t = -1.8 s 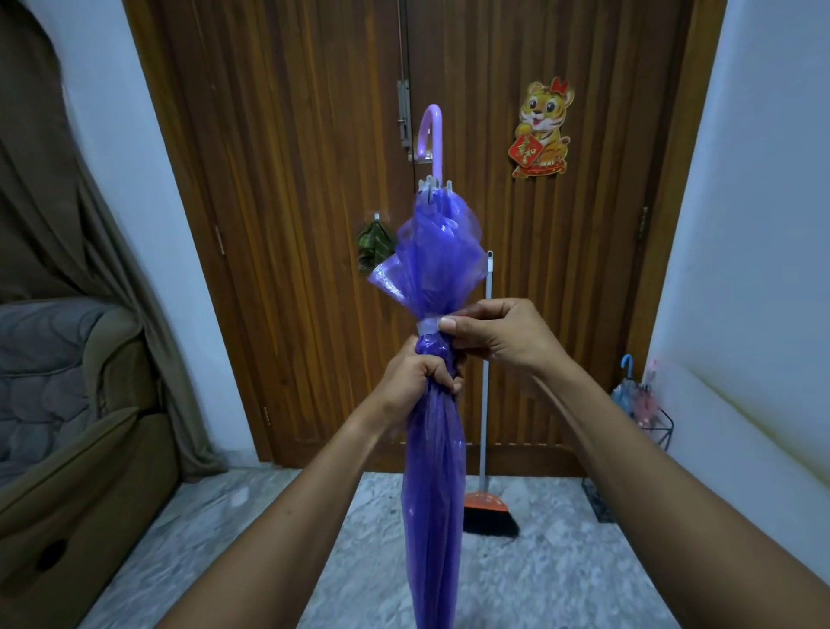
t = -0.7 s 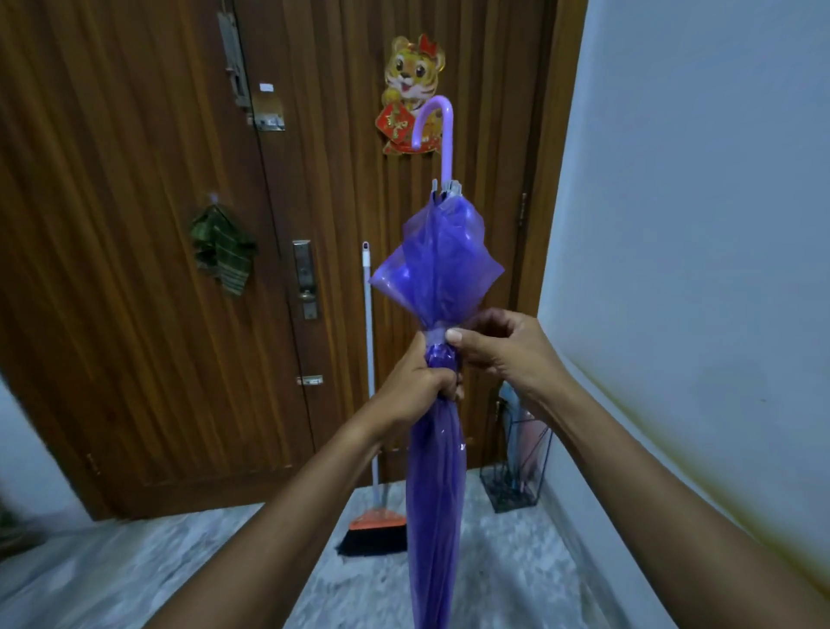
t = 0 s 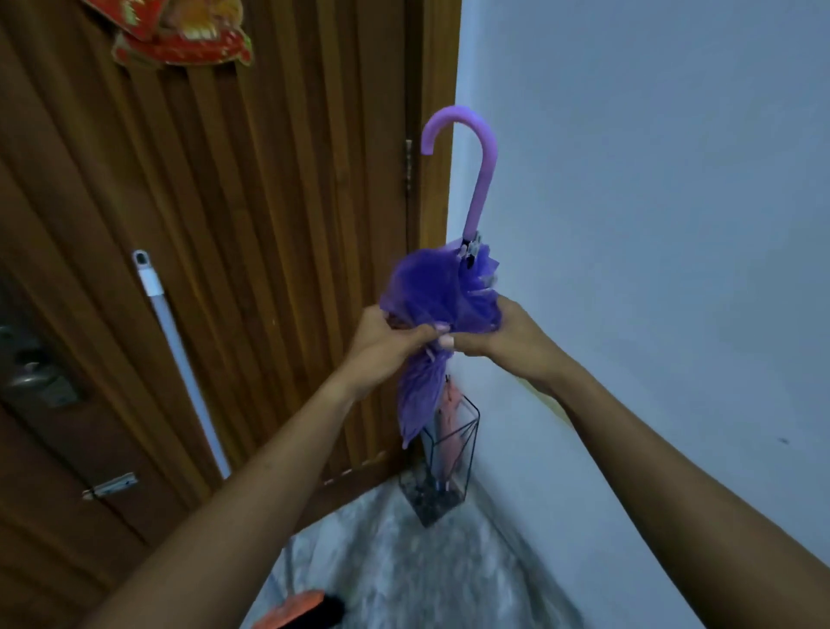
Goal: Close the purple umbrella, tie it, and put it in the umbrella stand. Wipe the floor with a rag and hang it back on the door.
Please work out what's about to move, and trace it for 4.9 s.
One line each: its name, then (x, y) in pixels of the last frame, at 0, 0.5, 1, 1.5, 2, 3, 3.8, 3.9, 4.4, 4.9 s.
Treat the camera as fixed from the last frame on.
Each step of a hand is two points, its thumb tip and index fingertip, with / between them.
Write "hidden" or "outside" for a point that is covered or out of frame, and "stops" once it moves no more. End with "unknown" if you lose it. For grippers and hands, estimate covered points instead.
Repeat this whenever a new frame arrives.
purple umbrella: (434, 337) (439, 352) (435, 415) (436, 455) (434, 452) (439, 435) stops
left hand: (448, 335)/(437, 320) (443, 312)/(443, 314) (435, 359)/(434, 358) (430, 402)/(429, 404) (424, 401)/(422, 402) (26, 412)/(46, 396) outside outside outside outside
right hand: (443, 338)/(443, 306) (450, 310)/(450, 303) (442, 378)/(441, 369) (440, 413)/(437, 405) (437, 406)/(441, 397) (127, 386)/(124, 370) outside outside outside outside

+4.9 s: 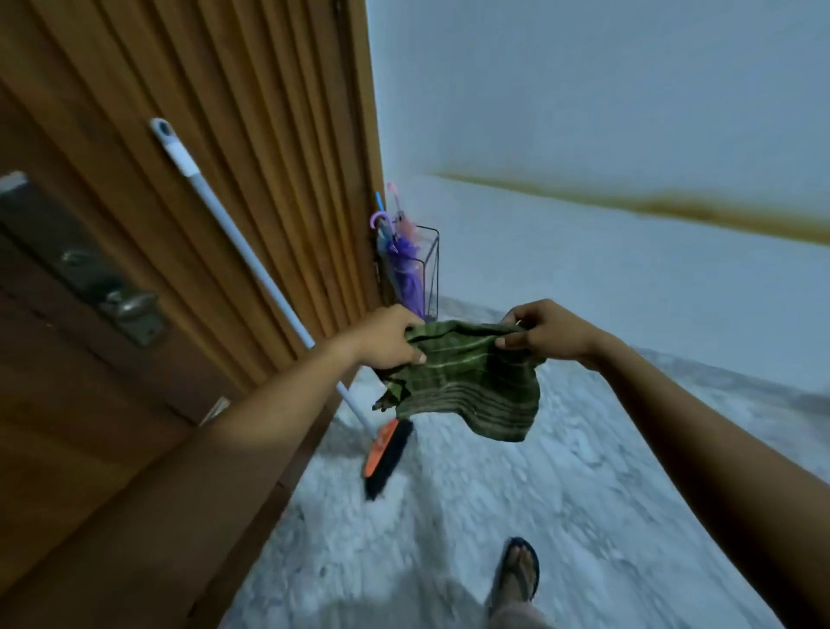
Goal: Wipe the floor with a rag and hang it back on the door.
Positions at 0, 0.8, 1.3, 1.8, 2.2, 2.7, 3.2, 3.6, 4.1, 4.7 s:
green striped rag: (464, 376) (474, 358) (467, 409) (456, 366) (478, 371) (489, 402) (486, 429) (504, 405) (558, 394) (583, 442)
left hand: (426, 362)/(424, 353) (458, 369)/(460, 365) (458, 409)/(458, 398) (450, 366)/(447, 355) (472, 371)/(470, 359) (483, 403)/(482, 391) (479, 433)/(474, 418) (498, 408)/(495, 396) (551, 394)/(550, 382) (575, 448)/(571, 435)
right hand: (499, 343)/(506, 344) (502, 365)/(497, 366) (471, 412)/(475, 401) (458, 363)/(460, 352) (481, 369)/(486, 358) (492, 401)/(500, 390) (490, 434)/(495, 420) (507, 404)/(509, 391) (561, 392)/(568, 382) (587, 443)/(588, 427)

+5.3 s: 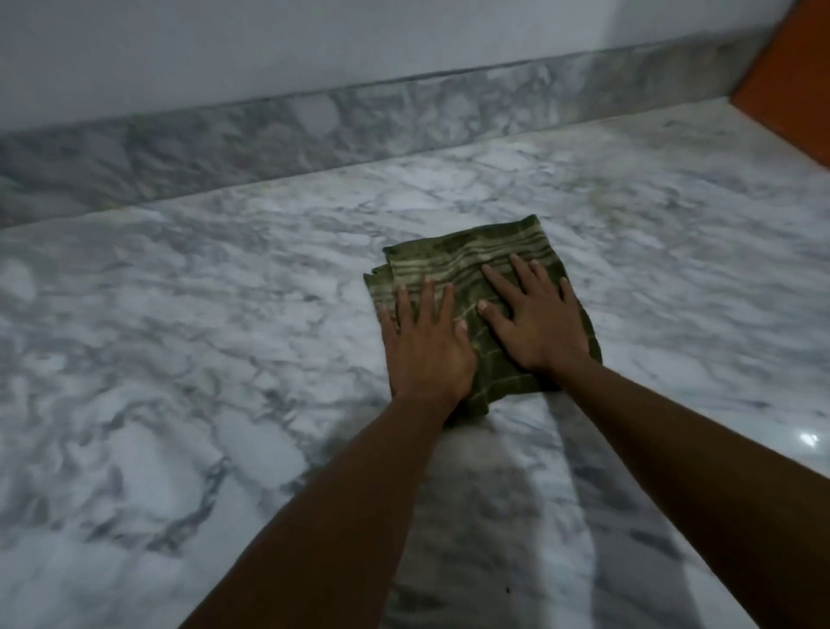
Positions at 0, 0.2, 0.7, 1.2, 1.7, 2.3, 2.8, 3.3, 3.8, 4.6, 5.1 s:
green striped rag: (477, 311) (493, 314) (491, 451) outside (679, 477) (717, 543) outside outside outside outside outside
left hand: (461, 322)/(446, 285) (476, 322)/(464, 285) (463, 471)/(459, 422) outside (661, 504)/(641, 443) (688, 583)/(687, 513) outside outside outside outside outside
right hand: (482, 301)/(487, 265) (503, 296)/(512, 262) (503, 435)/(518, 383) outside (708, 490)/(714, 434) (737, 546)/(762, 495) outside outside outside outside outside

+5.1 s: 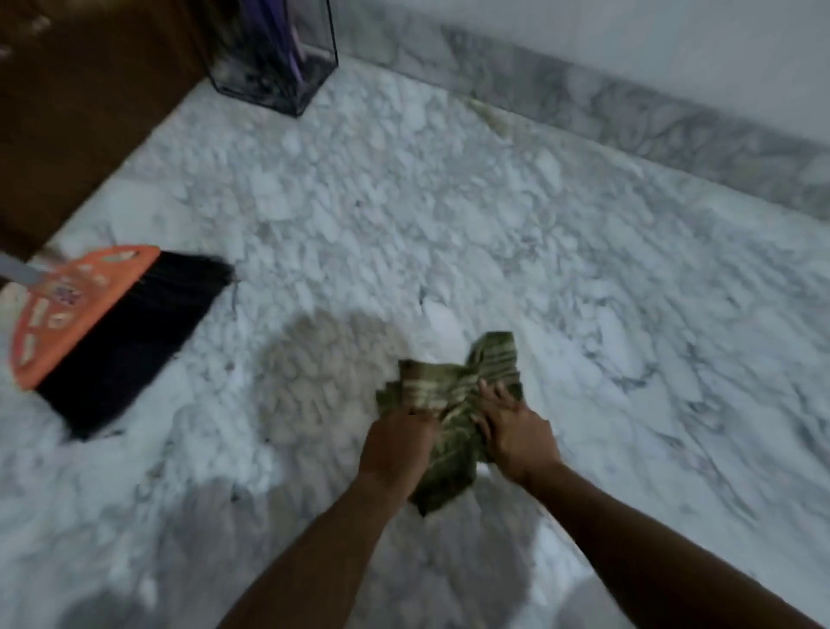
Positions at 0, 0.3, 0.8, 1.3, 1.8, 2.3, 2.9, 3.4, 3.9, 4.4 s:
green striped rag: (451, 415) (407, 342) hidden hidden hidden hidden hidden hidden hidden hidden
left hand: (424, 421)/(434, 415) (302, 288)/(293, 321) unknown
right hand: (477, 415)/(469, 401) (451, 265)/(458, 307) unknown

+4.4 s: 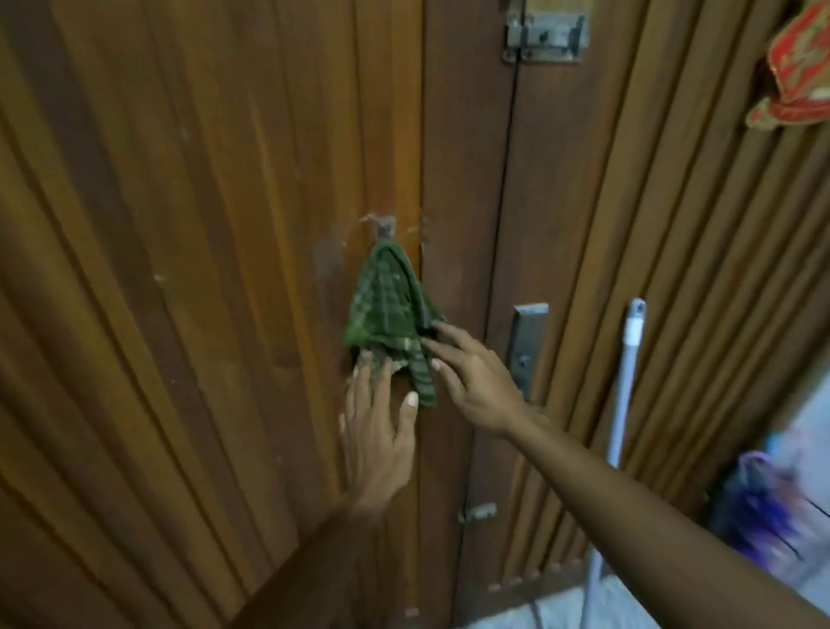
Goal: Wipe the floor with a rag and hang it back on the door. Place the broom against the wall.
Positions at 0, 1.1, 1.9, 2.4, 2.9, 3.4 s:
orange and black broom with gray handle: (612, 460) (677, 446) outside hidden hidden hidden
left hand: (410, 392)/(394, 357) (623, 442)/(617, 442) outside outside unknown
right hand: (434, 359)/(424, 341) (623, 402)/(618, 399) outside outside unknown

